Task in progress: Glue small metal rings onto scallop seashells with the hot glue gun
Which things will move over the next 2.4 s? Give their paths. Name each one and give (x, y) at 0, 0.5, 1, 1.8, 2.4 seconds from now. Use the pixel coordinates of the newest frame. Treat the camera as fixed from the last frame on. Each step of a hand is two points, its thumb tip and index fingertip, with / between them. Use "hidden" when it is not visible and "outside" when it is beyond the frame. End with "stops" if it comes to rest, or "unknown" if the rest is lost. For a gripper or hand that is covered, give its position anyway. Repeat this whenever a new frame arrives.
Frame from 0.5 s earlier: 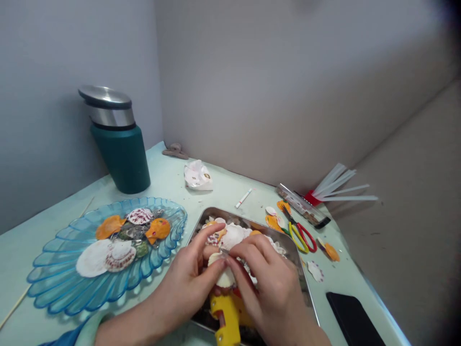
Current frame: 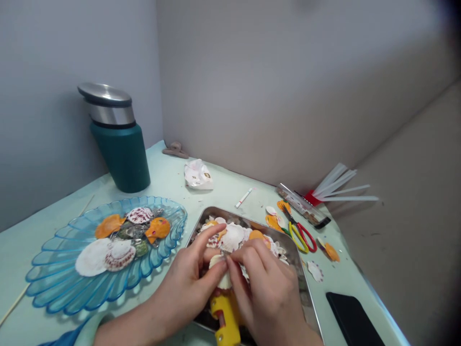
yellow hot glue gun: (226, 315) (226, 315) (226, 315) (258, 284) (275, 286)
cream scallop shell: (222, 271) (222, 272) (209, 242) (211, 233) (215, 238)
small metal ring: (225, 254) (226, 253) (210, 227) (213, 229) (215, 230)
left hand: (226, 256)/(226, 227) (226, 257)/(225, 226) (213, 229)/(210, 215) (215, 232)/(210, 218) (220, 235)/(223, 236)
right hand: (238, 259)/(233, 270) (236, 261)/(233, 273) (252, 278)/(255, 280) (273, 302)/(260, 267) (254, 291)/(252, 277)

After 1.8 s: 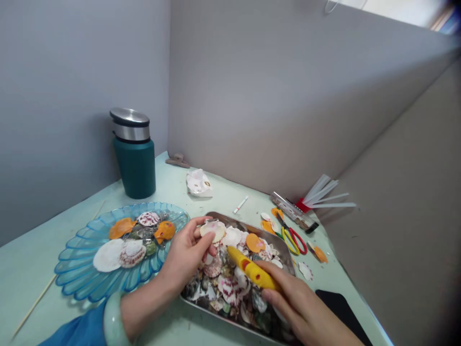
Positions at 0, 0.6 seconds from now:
yellow hot glue gun: (254, 272) (267, 271)
left hand: (218, 230)/(212, 220) (222, 233)/(224, 235)
right hand: (266, 289)/(255, 263) (250, 279)/(248, 270)

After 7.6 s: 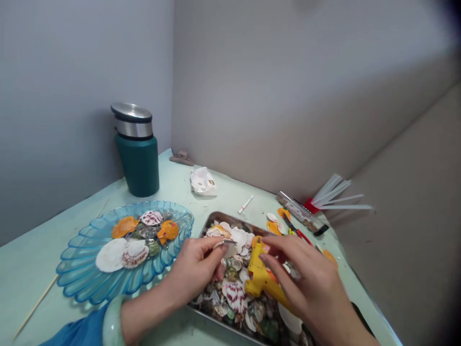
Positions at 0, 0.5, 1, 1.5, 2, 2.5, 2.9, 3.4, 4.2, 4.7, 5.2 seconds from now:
yellow hot glue gun: (259, 274) (259, 274) (259, 274) (259, 274) (259, 274) (259, 274) (259, 274) (259, 274) (329, 232) (282, 265) (281, 264)
small metal ring: (228, 241) (230, 249) (232, 250) (233, 249) (229, 242) (230, 245) (229, 248) (231, 251) (228, 241) (227, 240) (230, 245)
left hand: (227, 246)/(232, 262) (226, 254)/(236, 267) (232, 257)/(232, 281) (235, 258)/(228, 287) (230, 244)/(232, 259) (233, 250)/(233, 256) (230, 255)/(234, 257) (237, 259)/(234, 260) (231, 244)/(230, 254) (227, 242)/(226, 253) (230, 248)/(227, 257)
right hand: (268, 260)/(261, 249) (240, 253)/(238, 258) (239, 256)/(238, 264) (242, 254)/(243, 266) (253, 249)/(247, 255) (257, 246)/(250, 256) (287, 240)/(280, 227) (379, 243)/(351, 235) (333, 261)/(316, 256) (277, 285)/(270, 291) unknown

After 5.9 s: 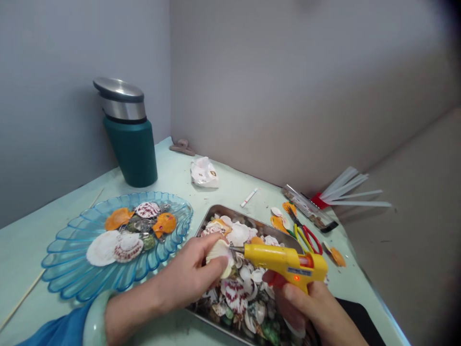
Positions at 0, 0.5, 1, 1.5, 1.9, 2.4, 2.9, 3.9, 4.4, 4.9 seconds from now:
yellow hot glue gun: (287, 264) (287, 263) (289, 266) (290, 263) (290, 267) (290, 265) (290, 267) (279, 276) (269, 287) (269, 287)
cream scallop shell: (220, 259) (223, 263) (224, 263) (224, 266) (224, 265) (225, 268) (225, 268) (224, 245) (227, 251) (226, 254)
small metal ring: (229, 246) (231, 252) (234, 254) (234, 257) (235, 257) (236, 261) (236, 260) (231, 234) (235, 241) (234, 246)
left hand: (229, 256)/(222, 266) (225, 259)/(218, 271) (225, 258)/(221, 275) (224, 262)/(221, 274) (223, 262)/(223, 273) (223, 264)/(222, 274) (224, 263)/(222, 274) (235, 242)/(237, 252) (234, 245)/(236, 256) (233, 251)/(238, 260)
right hand: (283, 282)/(268, 283) (284, 282)/(279, 294) (287, 284)/(275, 290) (292, 285)/(275, 289) (289, 287)/(274, 289) (292, 286)/(275, 289) (291, 287)/(276, 288) (291, 295)/(281, 274) (264, 262)/(261, 263) (248, 261)/(243, 267)

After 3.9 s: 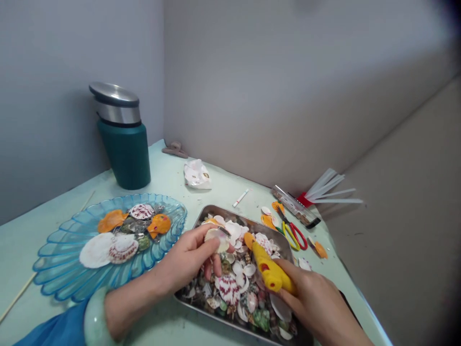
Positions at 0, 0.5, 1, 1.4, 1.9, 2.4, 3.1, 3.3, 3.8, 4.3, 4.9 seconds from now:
yellow hot glue gun: (268, 268) (257, 273) stops
cream scallop shell: (218, 240) (220, 246) (219, 248) (222, 249) (222, 252) (222, 249) (220, 245) (222, 247) (222, 249) (221, 249) (218, 248)
small metal ring: (224, 231) (228, 236) (226, 241) (228, 242) (227, 245) (226, 247) (225, 247) (227, 248) (226, 249) (226, 247) (223, 242)
left hand: (227, 237)/(229, 247) (227, 239)/(229, 251) (226, 245)/(231, 254) (226, 245)/(237, 245) (227, 245)/(236, 256) (224, 250)/(231, 265) (215, 249)/(232, 239) (218, 250)/(234, 241) (218, 252)/(233, 241) (222, 253)/(238, 250) (227, 245)/(239, 244)
right hand: (279, 285)/(270, 267) (253, 254)/(251, 255) (239, 253)/(235, 259) (239, 253)/(237, 259) (237, 251)/(237, 254) (236, 254)/(233, 259) (235, 254)/(234, 254) (236, 253)/(233, 251) (236, 255)/(231, 252) (236, 253)/(232, 259) (238, 251)/(230, 246)

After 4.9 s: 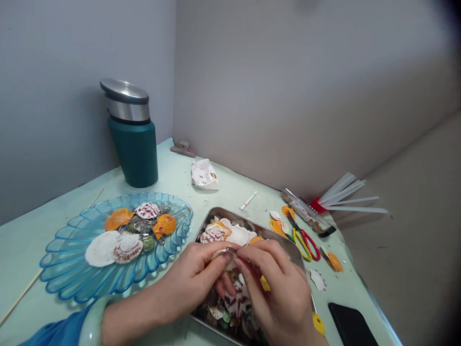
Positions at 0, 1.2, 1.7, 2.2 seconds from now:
yellow hot glue gun: (266, 284) (278, 281) (297, 282) (297, 296)
cream scallop shell: (225, 257) (219, 248) (222, 255) (221, 255)
small metal ring: (231, 250) (226, 238) (229, 246) (228, 246)
left hand: (235, 254)/(247, 253) (230, 244)/(231, 231) (233, 251)/(234, 266) (232, 252)/(229, 278)
right hand: (247, 261)/(238, 256) (295, 299)/(287, 279) (286, 304)/(270, 284) (278, 317)/(266, 286)

